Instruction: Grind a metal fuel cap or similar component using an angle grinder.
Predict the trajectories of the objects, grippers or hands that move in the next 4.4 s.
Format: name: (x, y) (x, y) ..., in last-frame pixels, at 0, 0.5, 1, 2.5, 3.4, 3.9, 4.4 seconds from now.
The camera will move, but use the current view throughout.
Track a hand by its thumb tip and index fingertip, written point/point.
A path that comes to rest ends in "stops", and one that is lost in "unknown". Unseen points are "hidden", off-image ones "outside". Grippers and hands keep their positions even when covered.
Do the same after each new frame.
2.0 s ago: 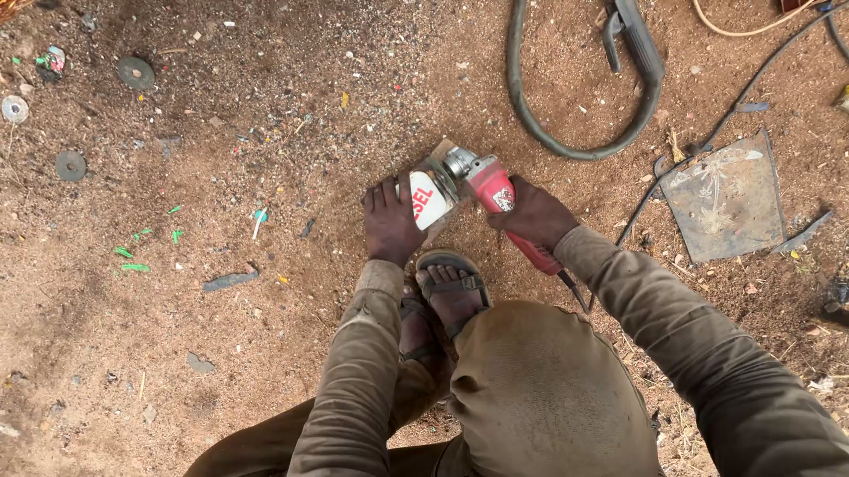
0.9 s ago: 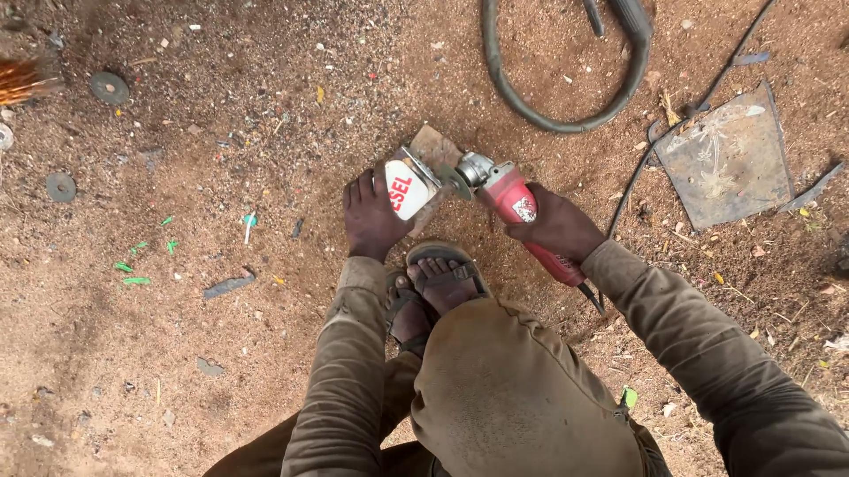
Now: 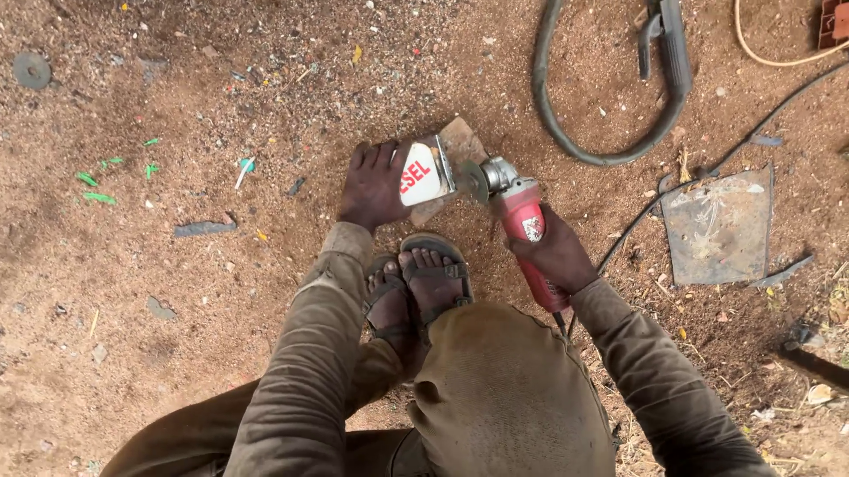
red angle grinder: (524, 221) (508, 227) (506, 223) (507, 208) (505, 194) (511, 201) (521, 221)
left hand: (423, 202)/(403, 138) (403, 202)/(400, 135) (404, 199)/(404, 133) (406, 199)/(400, 129) (410, 198)/(402, 129) stops
right hand: (509, 245)/(522, 215) (496, 252)/(515, 222) (494, 250)/(507, 222) (496, 237)/(514, 203) (491, 222)/(512, 197) (500, 230)/(521, 202) (511, 251)/(531, 218)

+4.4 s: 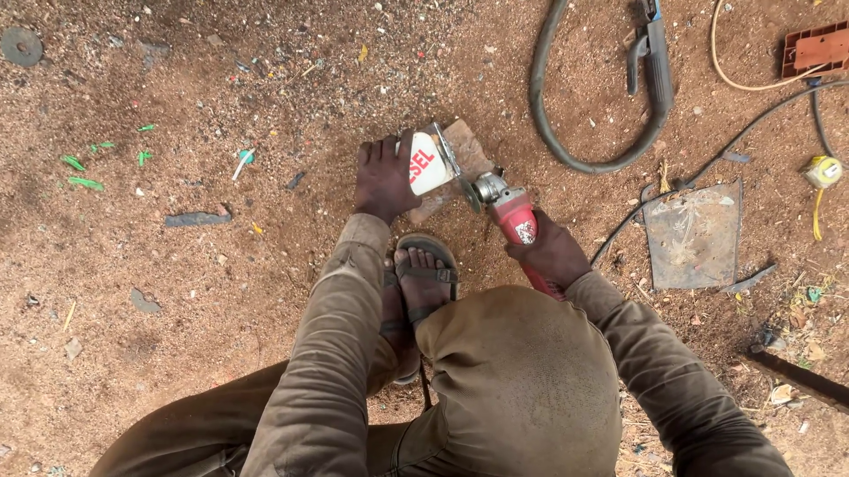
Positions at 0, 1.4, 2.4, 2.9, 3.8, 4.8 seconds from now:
red angle grinder: (517, 223) (516, 211) (504, 192) (501, 184) (500, 176) (499, 169)
right hand: (508, 250)/(526, 220) (504, 236)/(525, 202) (494, 220)/(510, 193) (489, 213)/(508, 185) (489, 206)/(506, 182) (490, 199)/(504, 175)

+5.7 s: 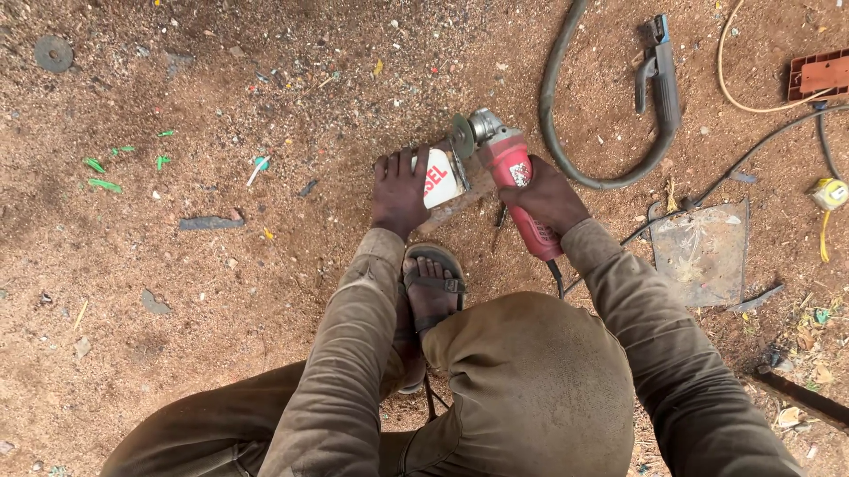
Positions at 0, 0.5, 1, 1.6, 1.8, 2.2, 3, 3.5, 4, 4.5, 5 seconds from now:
white metal DIESEL fuel cap: (438, 176) (436, 177) (436, 177) (437, 179) (439, 177) (440, 194) (440, 180) (442, 182) (444, 184) stops
red angle grinder: (513, 168) (510, 183) (514, 202) (516, 208) (530, 231) (543, 249) (541, 227) (538, 217) (534, 212) stops
left hand: (415, 202)/(420, 145) (421, 207)/(420, 144) (418, 205)/(420, 145) (423, 210)/(421, 147) (426, 208)/(421, 143) (447, 216)/(416, 153) (432, 206)/(415, 161) (417, 180)/(418, 160) (419, 187)/(424, 166) (419, 189)/(423, 170) (427, 187)/(428, 163)
right hand: (502, 196)/(513, 175) (501, 211)/(518, 190) (505, 231)/(523, 209) (507, 236)/(529, 215) (523, 257)/(532, 236) (533, 275)/(542, 254) (529, 256)/(543, 226) (528, 247)/(543, 211) (522, 240)/(541, 207) (521, 242)/(545, 210) (519, 232)/(544, 208)

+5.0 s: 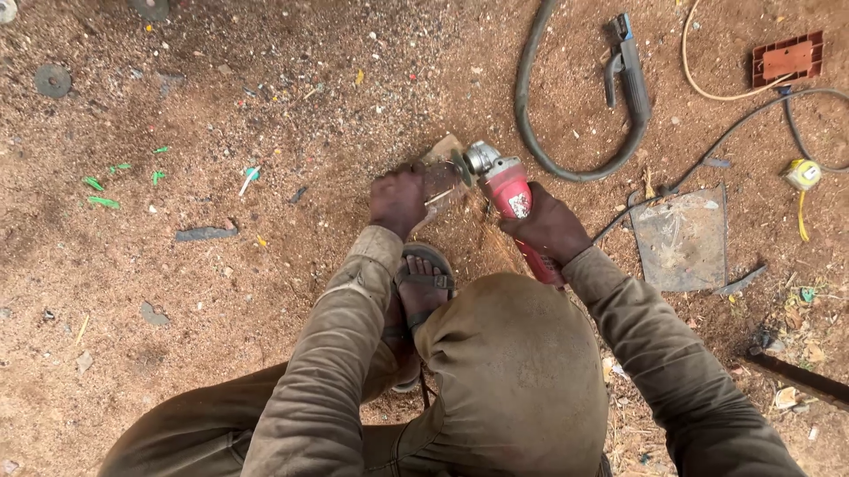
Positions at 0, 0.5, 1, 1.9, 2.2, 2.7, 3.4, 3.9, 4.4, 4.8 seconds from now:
white metal DIESEL fuel cap: (434, 183) (436, 181) (435, 183) (436, 186) (437, 184) (425, 193) (409, 188) (415, 195) (415, 176) (418, 193)
red angle grinder: (512, 196) (511, 196) (509, 195) (510, 198) (510, 196) (541, 219) (538, 238) (534, 242) stops
left hand: (413, 186)/(412, 163) (415, 184)/(414, 168) (411, 188)/(412, 170) (412, 194)/(412, 173) (412, 189)/(410, 173) (414, 211)/(409, 179) (411, 208)/(388, 165) (415, 200)/(409, 197) (410, 171)/(396, 152) (435, 209)/(444, 190)
right hand: (500, 222)/(524, 198) (500, 226)/(515, 202) (497, 225)/(516, 197) (500, 228)/(521, 203) (498, 228)/(518, 201) (532, 247)/(539, 218) (527, 266)/(536, 246) (526, 267)/(532, 249) stops

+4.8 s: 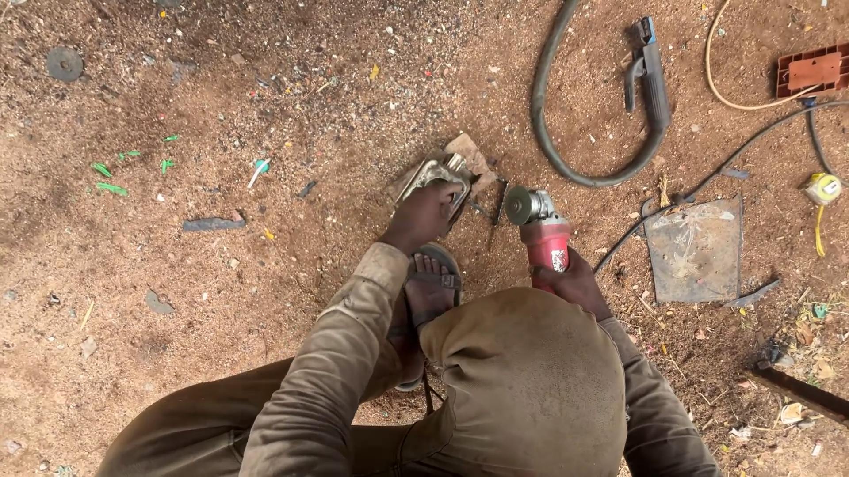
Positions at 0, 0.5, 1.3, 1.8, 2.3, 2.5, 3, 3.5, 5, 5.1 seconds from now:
left hand: (449, 206)/(459, 188) (429, 183)/(400, 169) (428, 210)/(426, 159) (416, 198)/(424, 185) (428, 179)/(402, 166) (417, 189)/(387, 142) (424, 211)/(419, 182) (410, 166)/(435, 149) (412, 213)/(395, 179) (408, 215)/(395, 181)

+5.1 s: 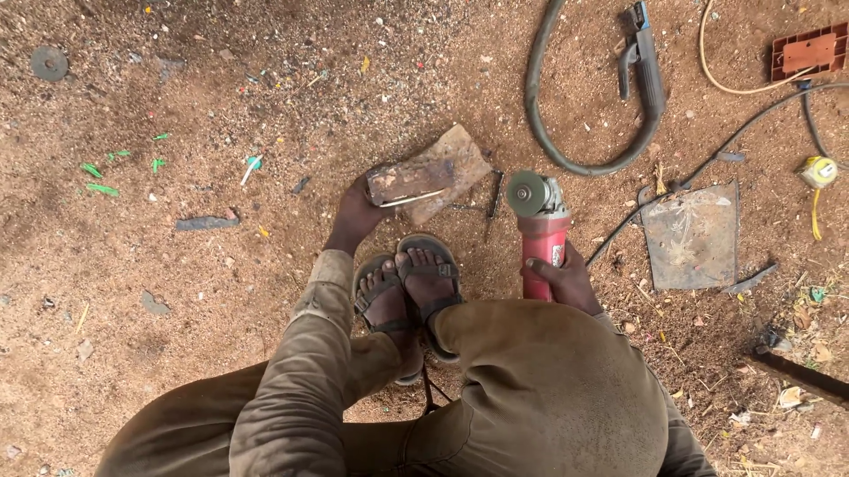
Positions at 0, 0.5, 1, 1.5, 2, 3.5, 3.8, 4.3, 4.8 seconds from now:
white metal DIESEL fuel cap: (410, 183) (420, 181) (426, 174) (431, 179) (432, 185) stops
red angle grinder: (543, 242) (534, 241) (528, 238) (526, 239) (524, 237) (509, 237) stops
left hand: (397, 209)/(383, 174) (396, 177)/(401, 141) (400, 167)/(403, 149) (376, 145)/(392, 162) (385, 139)/(397, 162) (390, 141)/(402, 156) (391, 142)/(405, 156) stops
right hand: (532, 261)/(537, 244) (523, 262)/(528, 246) (519, 265)/(523, 234) (519, 270)/(523, 234) (516, 268)/(526, 235) (502, 266)/(513, 233) stops

